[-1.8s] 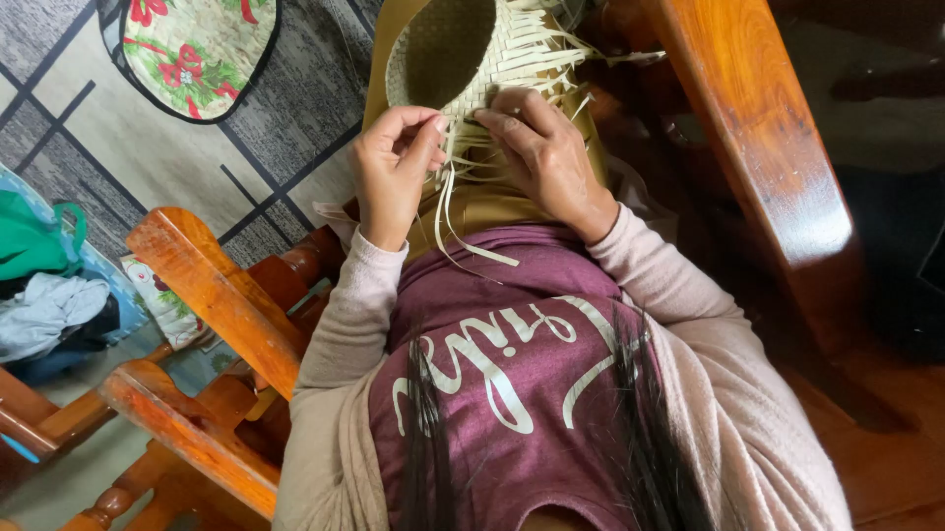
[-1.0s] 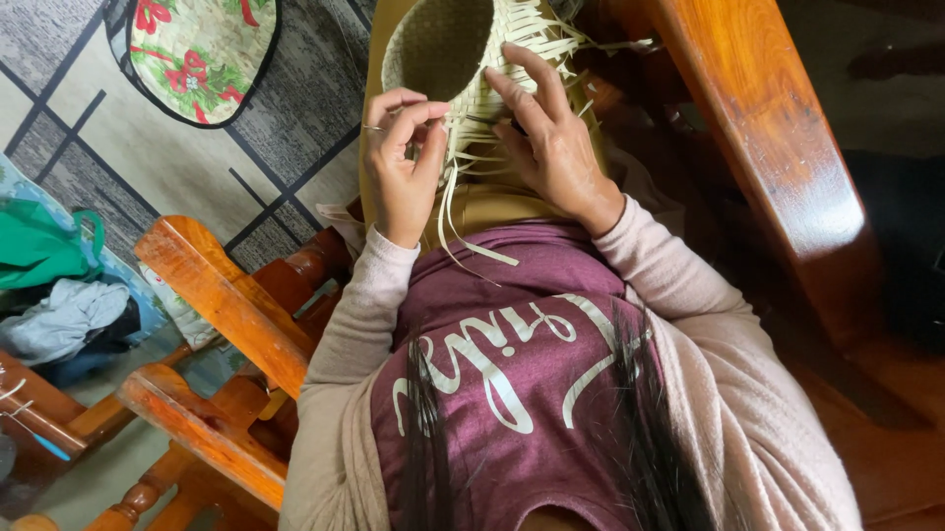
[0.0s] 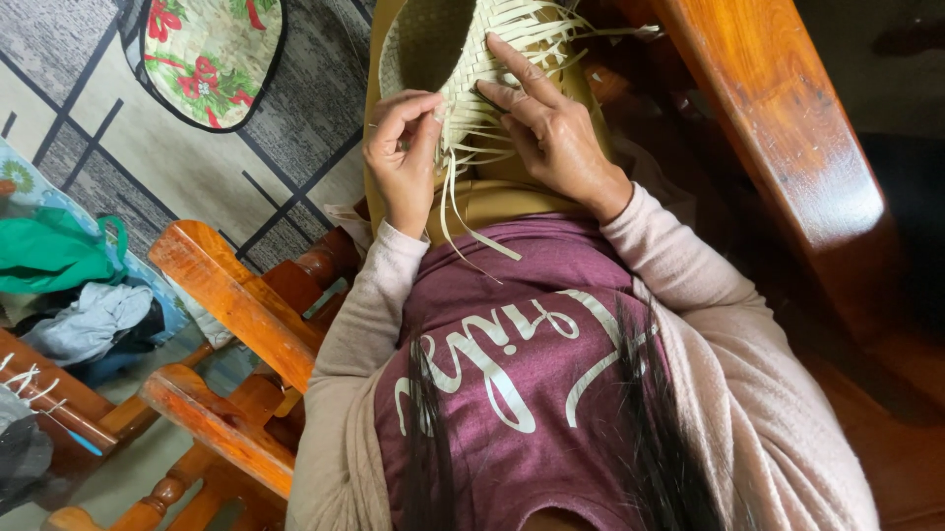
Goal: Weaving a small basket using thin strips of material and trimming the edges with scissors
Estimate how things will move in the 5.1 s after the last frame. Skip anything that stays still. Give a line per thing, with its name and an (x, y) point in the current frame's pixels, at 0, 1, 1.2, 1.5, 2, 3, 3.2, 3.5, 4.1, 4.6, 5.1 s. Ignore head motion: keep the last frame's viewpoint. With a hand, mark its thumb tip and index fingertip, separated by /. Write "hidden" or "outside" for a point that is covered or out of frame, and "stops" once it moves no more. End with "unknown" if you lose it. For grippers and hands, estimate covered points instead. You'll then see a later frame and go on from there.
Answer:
small thin metal tool: hidden (503, 100) (501, 93) (507, 104) (506, 117) (529, 107) stops
left hand: (437, 110)/(441, 99) (454, 118)/(448, 110) (452, 120)/(449, 111) (459, 122)/(460, 116) (464, 118)/(461, 119) (449, 111)/(454, 111) (468, 118)/(449, 109) (448, 106)/(448, 100) (442, 104)/(438, 96) (436, 88)/(445, 96) (447, 104)/(437, 111)
right hand: (511, 113)/(481, 85) (481, 129)/(486, 122) (473, 123)/(481, 116) (469, 121)/(480, 125) (487, 116)/(495, 121) (511, 109)/(521, 113) (506, 111)/(517, 115) (508, 107)/(516, 109) (504, 105)/(515, 112) (506, 106)/(517, 111) (515, 111)/(520, 108)

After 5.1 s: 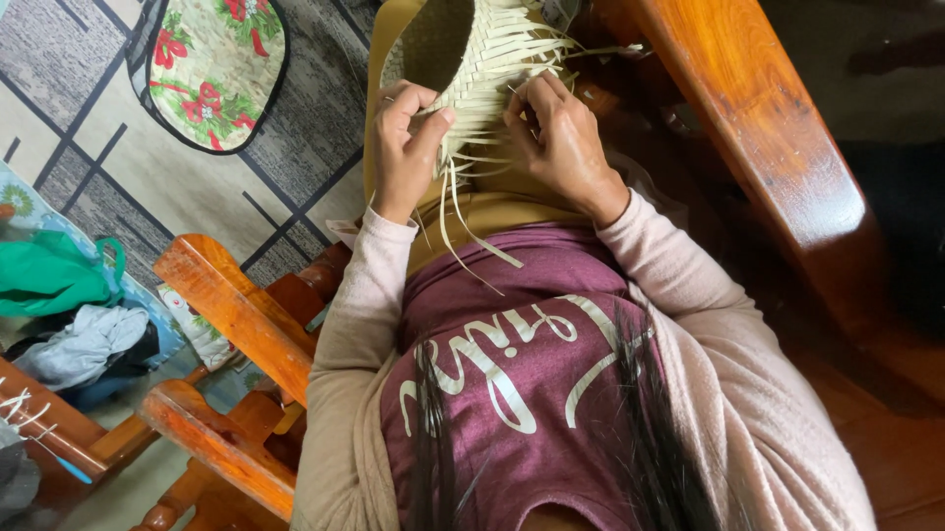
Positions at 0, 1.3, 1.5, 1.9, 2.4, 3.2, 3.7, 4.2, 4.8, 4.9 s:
small woven straw basket: (464, 66) (452, 62) (448, 56) (452, 56) (456, 55) (444, 63) (446, 62) (453, 66) (460, 67) (465, 65)
small thin metal tool: (527, 109) (518, 62) (552, 52) hidden hidden hidden hidden hidden (497, 102) (497, 102)
left hand: (449, 112)/(439, 119) (461, 103)/(452, 126) (450, 92)/(461, 112) (460, 86)/(465, 65) (466, 102)/(470, 82) (437, 104)/(447, 80) (456, 137)/(455, 124) (444, 140)/(437, 123) (449, 130)/(447, 122) (450, 129)/(449, 123)
right hand: (512, 119)/(517, 115) (499, 96)/(522, 86) (578, 71)/(557, 14) (519, 129)/(500, 96) (502, 127)/(485, 107) (470, 135)/(455, 120) (481, 128)/(457, 113) (475, 133)/(463, 123) (483, 122)/(479, 110) (484, 123)/(481, 112)

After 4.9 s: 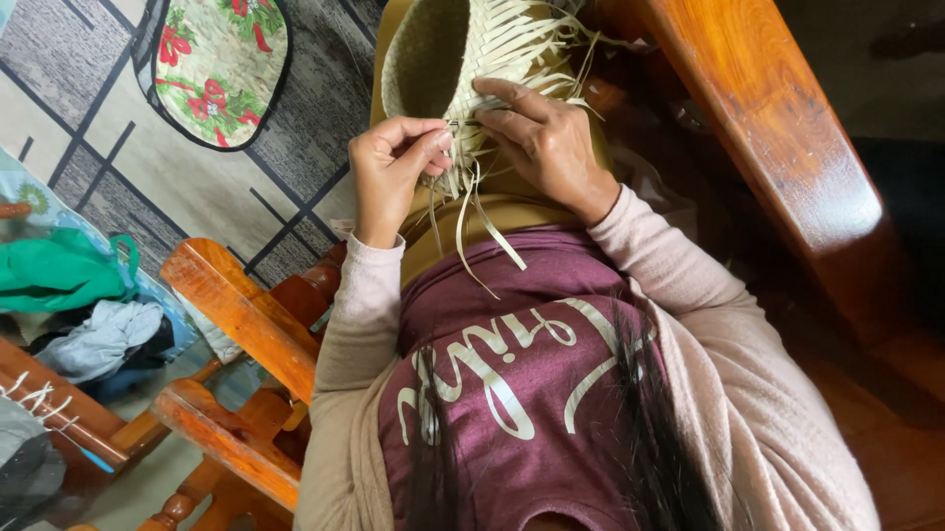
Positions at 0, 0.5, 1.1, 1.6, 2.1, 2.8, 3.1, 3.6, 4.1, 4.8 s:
small thin metal tool: (495, 103) (500, 104) (524, 90) (524, 89) (526, 88) (518, 135) (536, 128) (544, 135) (538, 137) (556, 125)
left hand: (447, 132)/(446, 126) (460, 127)/(460, 121) (473, 128)/(470, 105) (458, 129)/(463, 102) (470, 134)/(473, 102) (472, 140)/(463, 109) (490, 131)/(491, 114) (496, 133)/(498, 116) (501, 141)/(514, 118) (503, 157)/(519, 120)
right hand: (482, 125)/(478, 114) (514, 123)/(485, 110) (516, 126)/(500, 108) (514, 124)/(500, 104) (506, 125)/(498, 104) (476, 145)/(479, 141) (496, 141)/(502, 140) (514, 136)/(529, 136) (519, 137)/(538, 143) (522, 126)/(533, 133)

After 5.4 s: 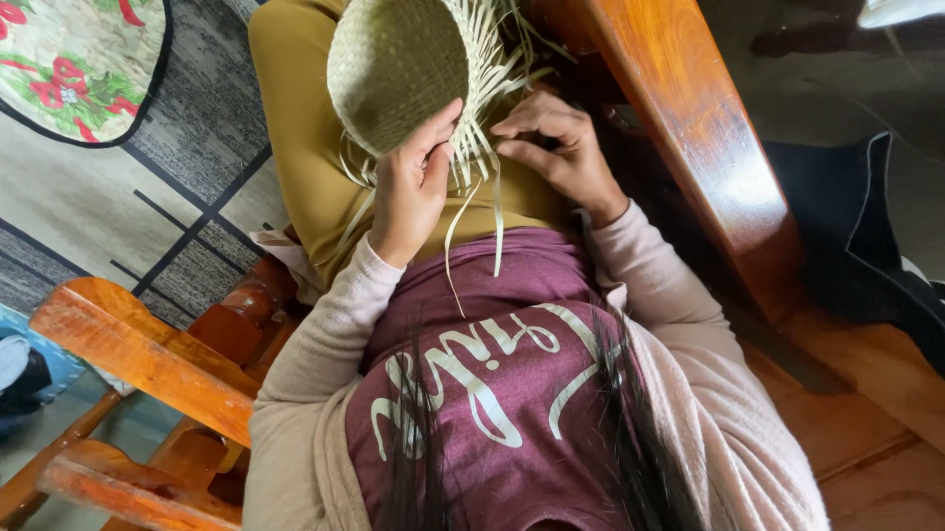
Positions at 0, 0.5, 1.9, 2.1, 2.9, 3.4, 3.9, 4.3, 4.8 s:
small thin metal tool: (537, 139) (527, 129) (531, 147) (532, 145) (520, 150) stops
left hand: (448, 149)/(456, 101) (444, 149)/(458, 108) (474, 159)/(491, 150) (481, 153)/(490, 144) (477, 149)/(476, 143) (479, 147)/(478, 141) (479, 151)/(478, 143) (477, 153)/(484, 145) (473, 155)/(478, 139)
right hand: (496, 149)/(494, 132) (490, 135)/(495, 142) (481, 160)/(499, 156) (492, 152)/(497, 151) (499, 148)/(509, 151) (493, 146)/(510, 157) (496, 143)/(513, 155) (492, 140)/(506, 154) (486, 148)/(500, 147)

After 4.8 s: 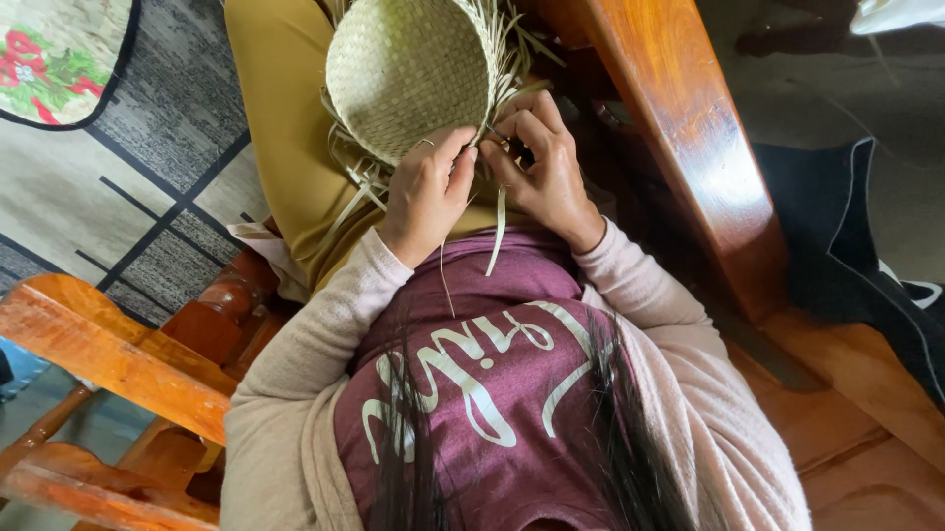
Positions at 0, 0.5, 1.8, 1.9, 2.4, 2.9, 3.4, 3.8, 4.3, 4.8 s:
small woven straw basket: (415, 80) (385, 66) (392, 80) (388, 78) (382, 73) (405, 78) (407, 79) (404, 79) (414, 69) (399, 72)
small thin metal tool: (512, 146) (512, 135) (487, 137) (491, 135) (480, 136) (468, 137) (466, 137) (464, 133) (476, 120) (470, 109)
left hand: (470, 149)/(476, 133) (376, 134)/(385, 77) (371, 146)/(387, 122) (370, 149)/(386, 120) (385, 146)/(384, 110) (417, 155)/(420, 128) (412, 152)/(416, 128) (404, 149)/(412, 137) (418, 146)/(391, 79) (401, 143)/(377, 82)
right hand: (485, 143)/(500, 142) (465, 133)/(466, 127) (447, 142)/(456, 141) (450, 141)/(459, 140) (433, 142)/(452, 111) (433, 144)/(446, 138) (432, 147)/(445, 142) (430, 145)/(443, 140) (440, 134)/(456, 128) (432, 123)/(454, 120)

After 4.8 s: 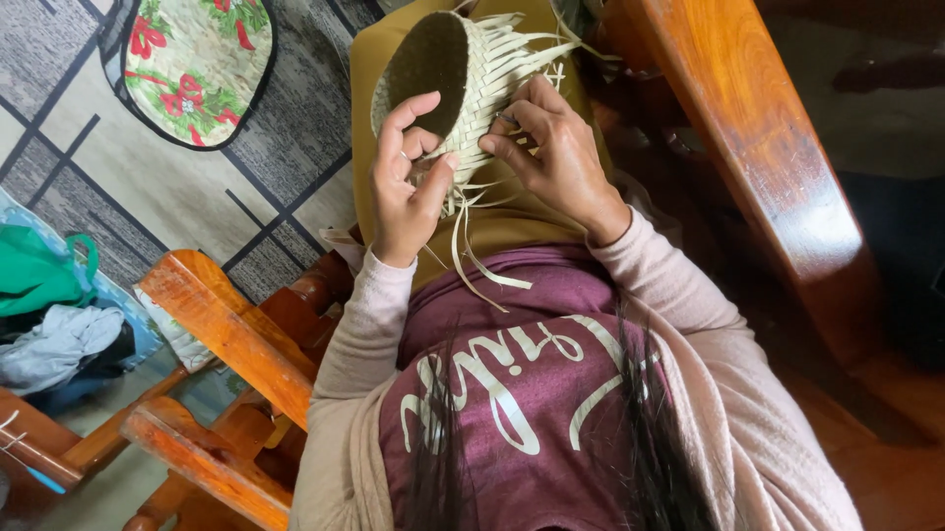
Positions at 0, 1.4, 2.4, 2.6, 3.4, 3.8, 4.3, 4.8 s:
small woven straw basket: (455, 94) (451, 87) (452, 77) (454, 73) (468, 79) (459, 87) stops
small thin metal tool: (517, 128) (576, 136) (555, 137) (558, 138) (505, 146) hidden hidden hidden
left hand: (452, 155)/(434, 102) (447, 141)/(433, 81) (441, 138)/(433, 108) (460, 153)/(459, 144) (452, 149)/(459, 148) (459, 155)/(459, 163) (438, 158)/(445, 155) (427, 154)/(427, 170)
right hand: (481, 140)/(502, 137) (477, 153)/(465, 132) (473, 139)/(461, 118) (474, 140)/(460, 123) (476, 153)/(471, 135) (461, 172)/(456, 149) (471, 155)/(468, 146) (480, 154)/(479, 138)

